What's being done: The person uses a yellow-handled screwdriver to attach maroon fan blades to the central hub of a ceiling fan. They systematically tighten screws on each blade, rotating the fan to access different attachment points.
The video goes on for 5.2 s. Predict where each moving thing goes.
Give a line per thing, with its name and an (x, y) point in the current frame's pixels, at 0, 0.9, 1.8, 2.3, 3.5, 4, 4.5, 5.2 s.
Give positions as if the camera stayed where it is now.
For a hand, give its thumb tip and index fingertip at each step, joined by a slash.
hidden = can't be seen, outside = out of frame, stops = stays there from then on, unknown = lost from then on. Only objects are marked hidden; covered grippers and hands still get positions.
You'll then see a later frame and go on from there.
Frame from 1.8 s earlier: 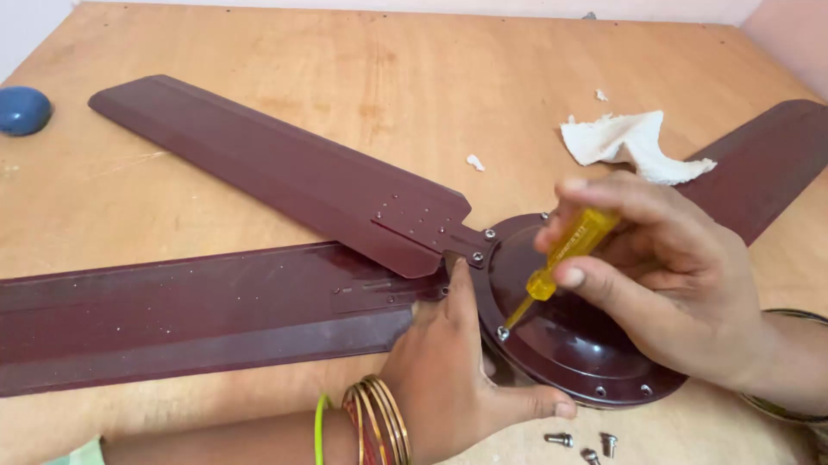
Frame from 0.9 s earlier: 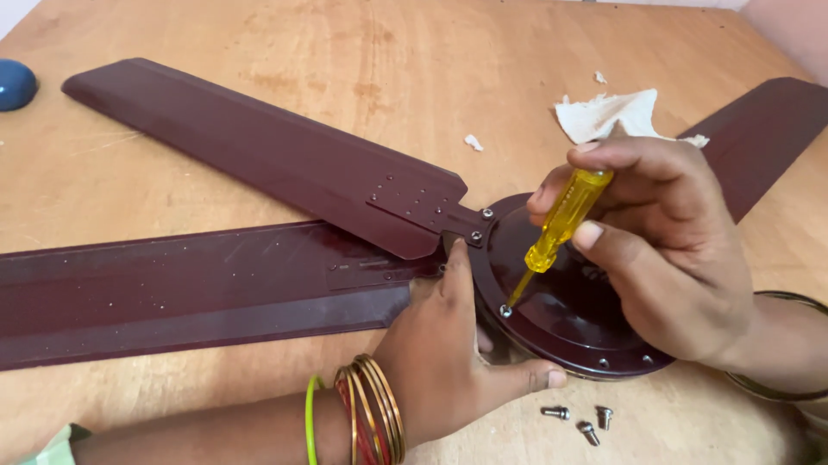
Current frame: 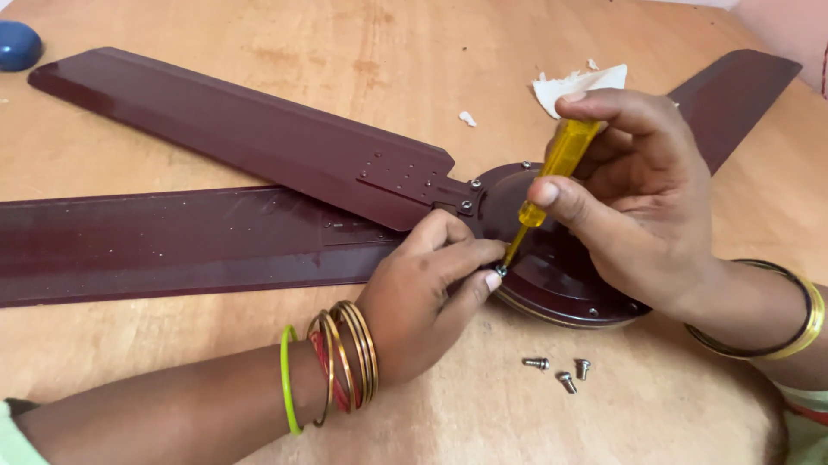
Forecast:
yellow-handled screwdriver: (543, 191) (540, 200) (552, 202) (549, 206) (624, 154) (592, 167) (587, 168) (582, 174)
small silver screw: (499, 270) (498, 278) (504, 279) (502, 279) (511, 280) hidden hidden (481, 319)
small silver screw: (536, 363) (536, 363) (536, 363) (536, 363) (536, 363) hidden hidden (470, 368)
left hand: (487, 278)/(501, 251) (480, 277)/(493, 265) (483, 282)/(499, 267) (489, 286)/(498, 267) (503, 298)/(505, 273) (525, 397)/(534, 389) (503, 348)/(509, 335) (446, 375)/(468, 308)
right hand: (543, 188)/(575, 104) (568, 186)/(565, 119) (549, 203)/(581, 127) (558, 208)/(573, 130) (649, 148)/(717, 78) (602, 158)/(649, 97) (601, 161)/(648, 99) (592, 167)/(630, 105)

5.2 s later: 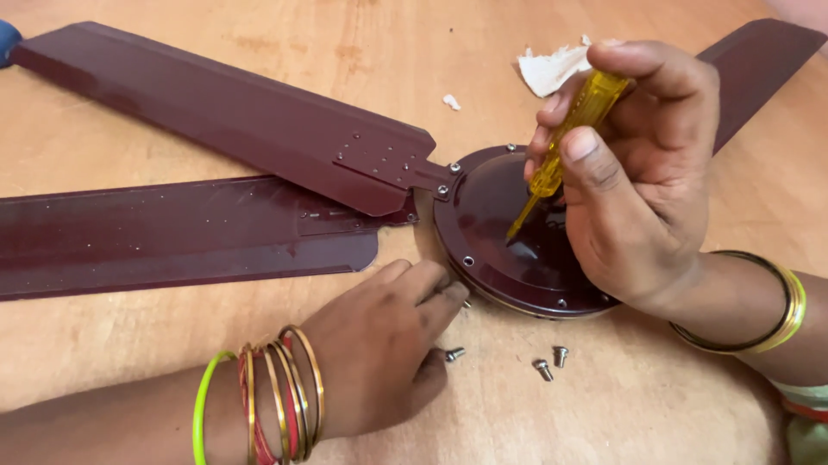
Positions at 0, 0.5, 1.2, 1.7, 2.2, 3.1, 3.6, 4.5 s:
yellow-handled screwdriver: (564, 149) (559, 148) (548, 141) (546, 147) (570, 179) (569, 160) (589, 151) (508, 153)
maroon ceiling fan hub with two blades: (530, 227) (530, 227) (530, 227) (530, 227) (540, 234) (535, 228) (531, 220) (542, 215)
small silver screw: (466, 304) (473, 329) hidden hidden (543, 361) stops
small silver screw: (454, 354) hidden hidden hidden (529, 345) stops
left hand: (430, 361)/(453, 292) (472, 350)/(473, 308) (534, 378)/(562, 323) (556, 407)/(580, 364) (449, 319)/(432, 224) (516, 321)/(477, 185) (520, 368)/(570, 327) (488, 356)/(507, 296)
right hand: (575, 140)/(614, 70) (567, 134)/(609, 68) (555, 128)/(587, 60) (549, 131)/(580, 65) (590, 157)/(608, 106) (577, 157)/(601, 90) (598, 149)/(656, 91) (509, 157)/(532, 93)

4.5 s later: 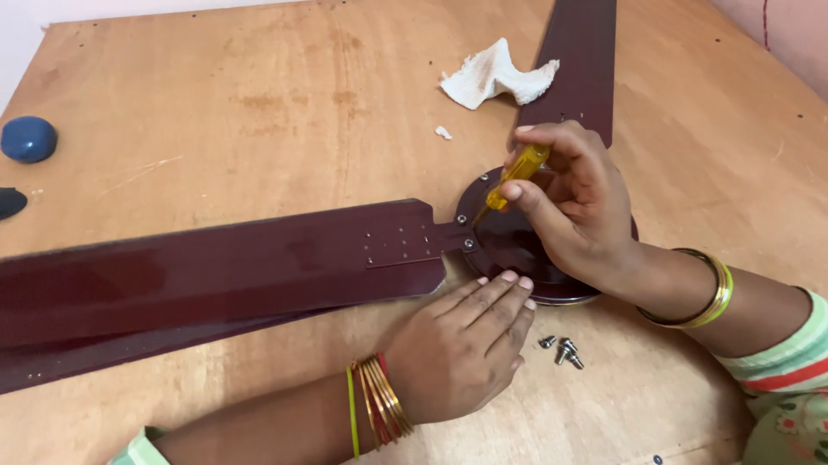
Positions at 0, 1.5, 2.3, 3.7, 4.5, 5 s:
yellow-handled screwdriver: (510, 183) (502, 192) (498, 206) (498, 196) stops
right hand: (510, 186)/(523, 134) (499, 201)/(506, 144) (490, 223)/(496, 165) (500, 216)/(518, 150) (511, 192)/(513, 141) (505, 195)/(512, 143)

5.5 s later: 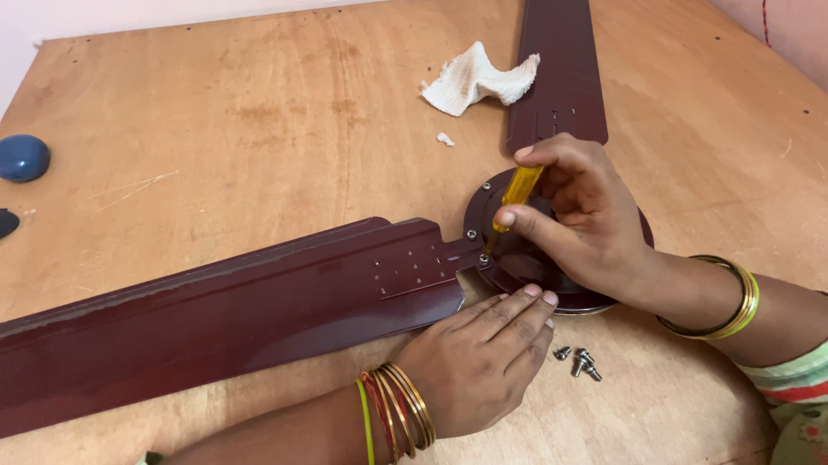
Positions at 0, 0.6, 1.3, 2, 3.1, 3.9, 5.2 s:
yellow-handled screwdriver: (510, 207) (510, 206) (506, 199) (503, 199) (520, 194) (513, 210) (564, 175)
left hand: (522, 372)/(543, 322) (522, 372)/(542, 322) (522, 372)/(541, 326) (524, 372)/(540, 328) (528, 362)/(527, 335) (475, 279)/(478, 251) (518, 350)/(526, 323)
right hand: (509, 215)/(527, 154) (510, 215)/(522, 156) (519, 203)/(521, 148) (520, 203)/(513, 148) (536, 194)/(548, 143) (529, 213)/(536, 150) (577, 176)/(616, 140)

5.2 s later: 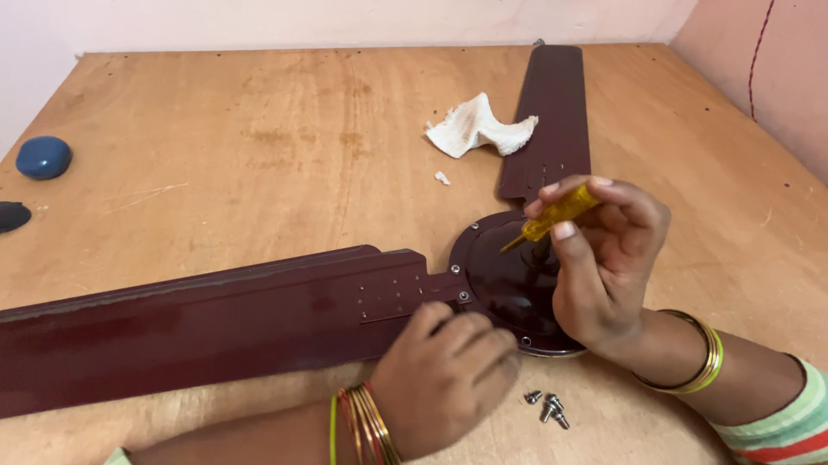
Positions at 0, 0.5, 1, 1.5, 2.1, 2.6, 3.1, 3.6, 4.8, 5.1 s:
yellow-handled screwdriver: (549, 221) (541, 218) (497, 230) (487, 230) (481, 235) (482, 232) (484, 230) (483, 237) (481, 231) (483, 227)
maroon ceiling fan hub with two blades: (533, 282) (533, 282) (533, 282) (533, 282) (533, 282) (533, 282) (533, 282) (551, 285) stops
small silver screw: (455, 269) (455, 269) (455, 269) (455, 269) (456, 271) (460, 270) (465, 272) stops
left hand: (499, 383)/(508, 356) (525, 428)/(522, 419) (523, 425)/(523, 415) (514, 427)/(512, 418) (513, 428)/(516, 414) (515, 427)/(513, 418) (482, 339)/(471, 289) (471, 339)/(445, 257) (470, 338)/(453, 255) (473, 338)/(454, 257)
right hand: (561, 223)/(596, 194) (549, 225)/(577, 192) (505, 240)/(529, 194) (502, 237)/(513, 195) (500, 242)/(500, 202) (483, 253)/(500, 206) (485, 234)/(492, 195) (480, 253)/(476, 209) (476, 240)/(474, 191) (494, 225)/(480, 184)

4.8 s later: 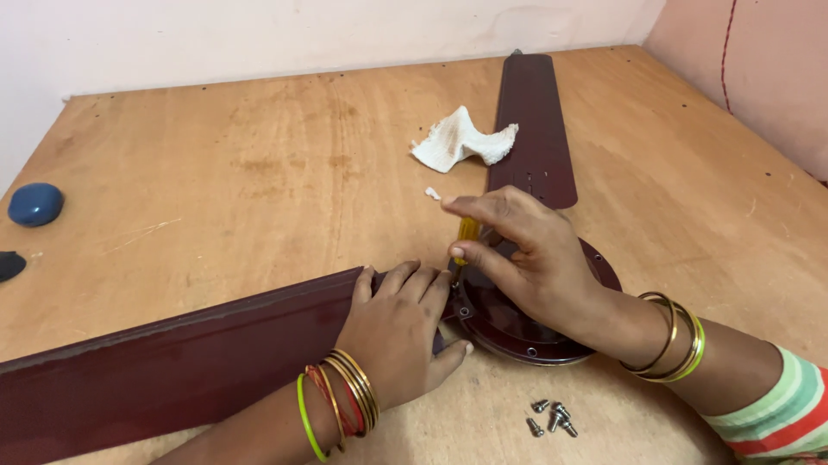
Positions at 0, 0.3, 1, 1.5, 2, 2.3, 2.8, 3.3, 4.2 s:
left hand: (465, 348)/(443, 267) (468, 347)/(444, 269) (464, 329)/(446, 276) (464, 317)/(453, 282) (446, 295)/(453, 283) (448, 295)/(453, 284) (447, 293)/(454, 278) (447, 289)/(456, 277) (447, 295)/(445, 279)
right hand: (460, 250)/(454, 203) (477, 235)/(459, 196) (482, 232)/(469, 196) (477, 243)/(486, 200) (473, 250)/(481, 207) (481, 244)/(484, 204) (475, 249)/(476, 206) (471, 252)/(472, 218) (485, 246)/(469, 199)

